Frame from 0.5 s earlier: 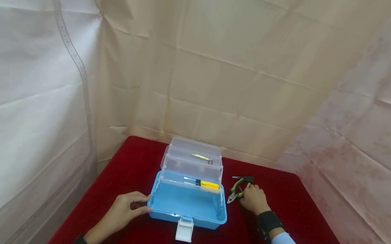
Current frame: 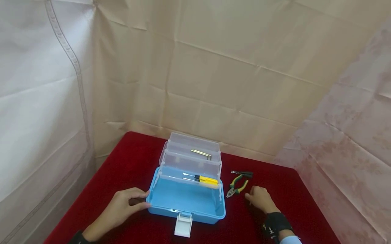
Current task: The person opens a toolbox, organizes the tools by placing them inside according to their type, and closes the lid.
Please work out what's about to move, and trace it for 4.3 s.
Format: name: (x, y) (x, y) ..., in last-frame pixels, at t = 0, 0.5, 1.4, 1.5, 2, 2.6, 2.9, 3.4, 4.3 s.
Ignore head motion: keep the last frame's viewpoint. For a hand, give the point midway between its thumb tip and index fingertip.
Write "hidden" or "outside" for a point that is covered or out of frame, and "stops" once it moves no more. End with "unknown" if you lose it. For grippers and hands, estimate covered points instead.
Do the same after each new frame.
small metal hex key: hidden (253, 207) (252, 204) (251, 201) (247, 190) (245, 184) (244, 178) (242, 174) (237, 169)

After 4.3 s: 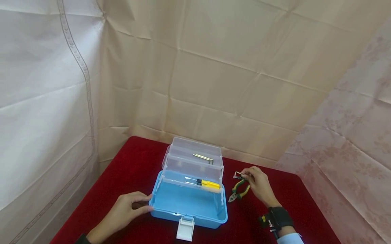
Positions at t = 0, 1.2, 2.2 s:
small metal hex key: (239, 173) (227, 166) (215, 162)
right hand: (243, 175) (230, 169) (219, 164)

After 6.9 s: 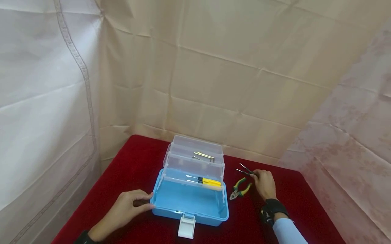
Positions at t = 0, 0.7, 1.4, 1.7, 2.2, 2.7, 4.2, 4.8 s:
slim black screwdriver: (248, 169) (245, 163) (240, 158) (236, 155) (235, 153) (231, 151) (216, 146) (210, 147)
right hand: (252, 174) (247, 167) (243, 162) (240, 160) (238, 158) (234, 155) (219, 148) (214, 149)

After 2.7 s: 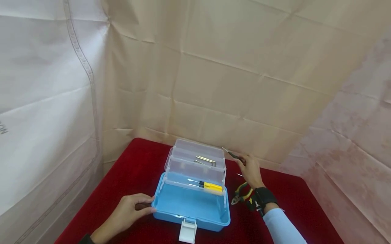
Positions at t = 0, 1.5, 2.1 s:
slim black screwdriver: (233, 155) (218, 150) (212, 151)
right hand: (236, 159) (221, 152) (216, 153)

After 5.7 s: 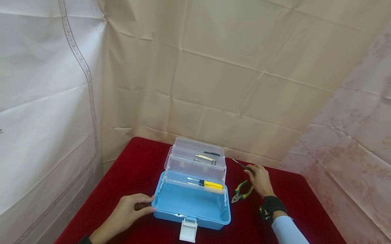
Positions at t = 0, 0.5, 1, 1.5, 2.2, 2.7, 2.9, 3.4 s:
black screwdriver with thicker handle: (243, 167) (241, 164) (238, 161) (237, 159) (233, 156) (226, 153) (224, 152) hidden
right hand: (246, 169) (243, 166) (240, 163) (239, 161) (234, 158) (228, 154) (226, 154) unknown

